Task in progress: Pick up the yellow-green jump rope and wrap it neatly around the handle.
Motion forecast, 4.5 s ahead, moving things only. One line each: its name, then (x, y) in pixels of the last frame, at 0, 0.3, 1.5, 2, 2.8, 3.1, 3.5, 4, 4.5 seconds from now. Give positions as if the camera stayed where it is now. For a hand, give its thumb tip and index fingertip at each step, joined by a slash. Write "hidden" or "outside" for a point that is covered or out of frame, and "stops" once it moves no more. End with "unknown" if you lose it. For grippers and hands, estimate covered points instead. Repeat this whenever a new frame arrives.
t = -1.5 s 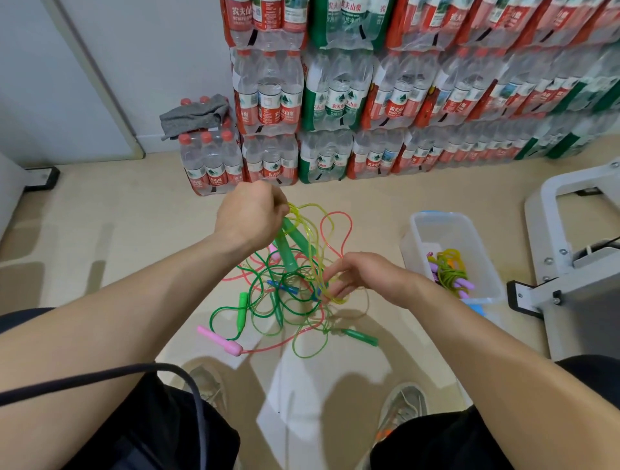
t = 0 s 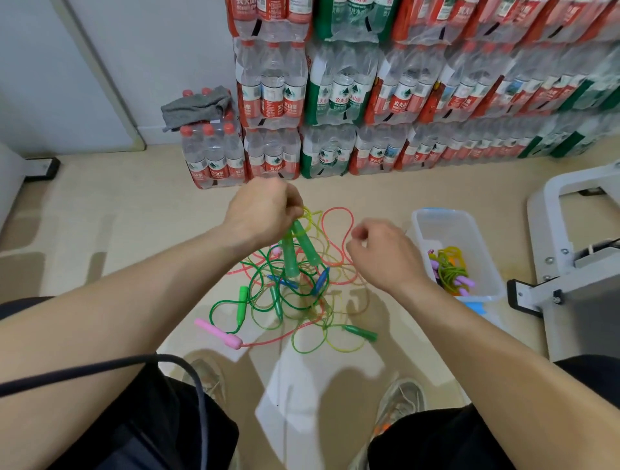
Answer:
yellow-green jump rope with green handles: (301, 246) (315, 253) (315, 248) (347, 250) (333, 270) (330, 267) (353, 271) (348, 236) (325, 206)
left hand: (299, 205)/(300, 205) (318, 213)/(318, 213) (310, 230)/(306, 226) (329, 235)/(335, 227) (317, 260)/(317, 259) (310, 259)/(313, 260) (336, 261)/(340, 251) (329, 223)/(335, 212) (306, 203)/(306, 195)
right hand: (356, 240)/(356, 240) (317, 245)/(318, 237) (330, 216)/(326, 237) (371, 187)/(364, 215) (312, 222)/(325, 245) (307, 225)/(321, 248) (353, 199)/(354, 221) (372, 197)/(373, 214) (325, 227)/(321, 251)

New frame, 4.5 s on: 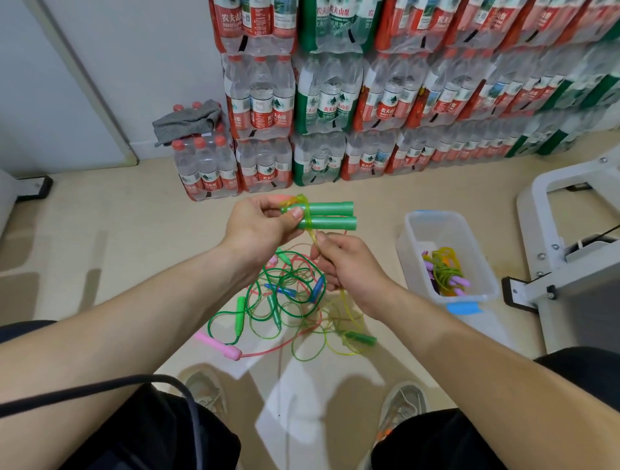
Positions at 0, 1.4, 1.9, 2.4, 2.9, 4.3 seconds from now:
yellow-green jump rope with green handles: (316, 215) (307, 208) (326, 237) (345, 237) (302, 200) (300, 200)
left hand: (298, 213)/(297, 205) (285, 202)/(284, 194) (313, 225)/(313, 216) (321, 230)/(326, 221) (283, 194)/(278, 186) (279, 195)/(275, 193)
right hand: (317, 236)/(314, 259) (318, 233)/(312, 254) (334, 226)/(331, 228) (346, 212)/(347, 226) (318, 234)/(312, 255) (309, 251)/(310, 276)

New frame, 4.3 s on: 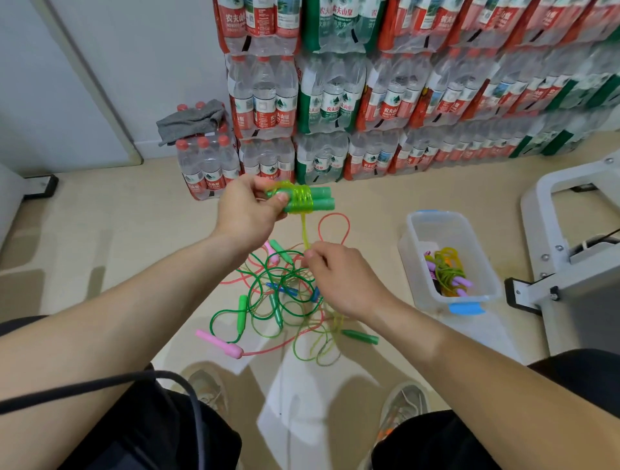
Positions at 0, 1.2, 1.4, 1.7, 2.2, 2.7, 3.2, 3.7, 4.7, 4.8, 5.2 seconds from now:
yellow-green jump rope with green handles: (301, 199) (300, 198) (308, 214) (331, 248) (319, 213) (308, 202) (314, 233) (302, 221) (321, 261) (319, 263) (315, 253)
left hand: (281, 194)/(277, 191) (279, 196)/(276, 193) (294, 206)/(288, 198) (315, 235)/(314, 229) (298, 209)/(300, 204) (286, 196)/(286, 194) (295, 221)/(307, 210) (308, 208)/(300, 212) (331, 245)/(334, 245) (329, 247)/(334, 247) (328, 235)/(332, 235)
right hand: (310, 250)/(311, 274) (315, 237)/(306, 259) (314, 236)/(324, 259) (335, 226)/(344, 231) (336, 231)/(339, 247) (343, 212)/(325, 231) (334, 232)/(327, 255) (321, 226)/(309, 247) (334, 232)/(338, 229) (330, 237)/(334, 234) (330, 231)/(332, 227)

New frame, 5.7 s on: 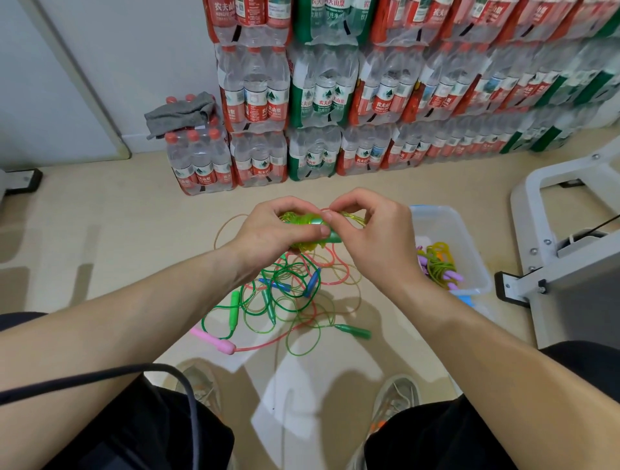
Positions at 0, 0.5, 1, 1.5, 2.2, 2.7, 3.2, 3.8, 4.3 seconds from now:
yellow-green jump rope with green handles: (307, 231) (304, 227) (310, 244) (312, 234) (311, 228) (303, 238) (308, 226) (300, 231) (296, 225)
left hand: (329, 233)/(323, 219) (322, 230)/(314, 212) (328, 241)/(325, 241) (331, 229)/(322, 232) (319, 218)/(315, 222) (301, 222)/(311, 219) (318, 237)/(318, 201) (308, 212)/(303, 224) (291, 196)/(304, 222)
right hand: (326, 212)/(332, 212) (334, 215)/(328, 234) (331, 229)/(326, 241) (337, 218)/(330, 234) (323, 239)/(328, 245) (320, 246)/(317, 253) (320, 239)/(320, 249) (322, 244)/(318, 236) (314, 257)/(294, 242)

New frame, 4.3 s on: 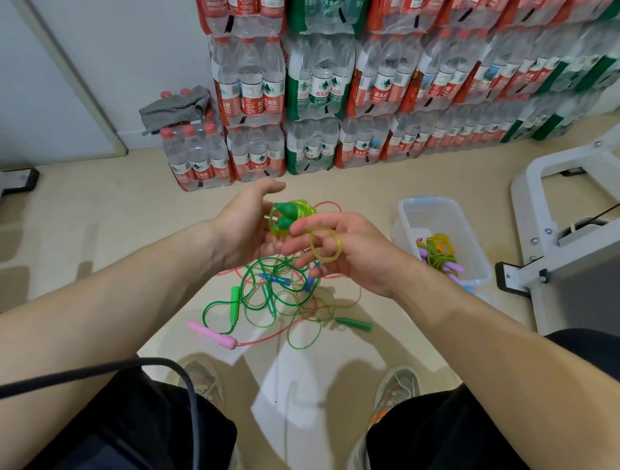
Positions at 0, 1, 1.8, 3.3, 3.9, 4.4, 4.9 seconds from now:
yellow-green jump rope with green handles: (293, 218) (309, 226) (317, 223) (310, 226) (308, 231) (316, 233) (323, 236)
left hand: (287, 189)/(300, 215) (310, 198)/(302, 208) (307, 200)/(305, 200) (309, 201)/(305, 196) (296, 206)/(305, 205) (308, 210)/(320, 217) (311, 214)/(319, 222)
right hand: (312, 250)/(291, 236) (326, 204)/(311, 211) (327, 185)/(335, 213) (314, 192)/(328, 224) (309, 205)/(326, 225) (313, 201)/(326, 221) (306, 207)/(302, 195)

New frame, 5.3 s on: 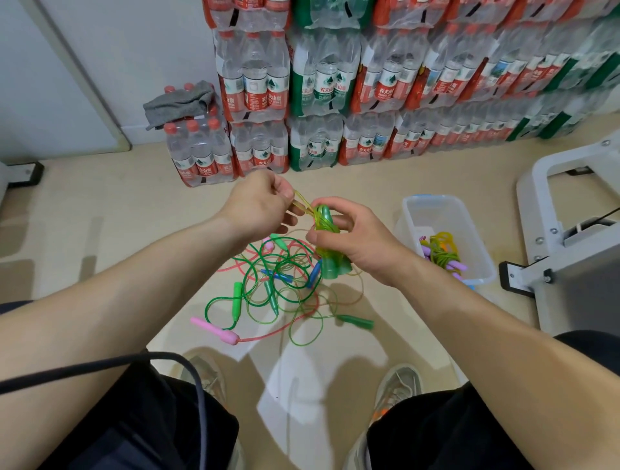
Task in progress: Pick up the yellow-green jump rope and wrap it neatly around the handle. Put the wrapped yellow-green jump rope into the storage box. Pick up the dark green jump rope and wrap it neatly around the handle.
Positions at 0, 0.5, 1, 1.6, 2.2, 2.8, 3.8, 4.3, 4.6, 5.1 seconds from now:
yellow-green jump rope with green handles: (329, 239) (320, 238) (343, 233) (399, 244) (461, 246) (432, 259) hidden hidden hidden hidden
dark green jump rope with thin cord: (308, 316) (308, 316) (308, 316) (308, 316) (308, 316) (308, 316) (308, 316) (313, 318) (314, 305) (301, 252)
left hand: (287, 188)/(291, 195) (275, 175)/(266, 164) (307, 180)/(304, 176) (386, 233)/(390, 237) (434, 238)/(437, 242) (407, 246)/(413, 249) (280, 290)/(277, 299) (307, 298)/(310, 295) (327, 266)/(328, 277) (295, 185)/(287, 212)
right hand: (304, 238)/(304, 208) (299, 237)/(298, 216) (336, 213)/(326, 213) (394, 225)/(400, 228) (455, 248)/(467, 241) (439, 246)/(433, 247) (339, 309)/(346, 303) (325, 280)/(323, 284) (326, 247)/(324, 249) (329, 233)/(333, 238)

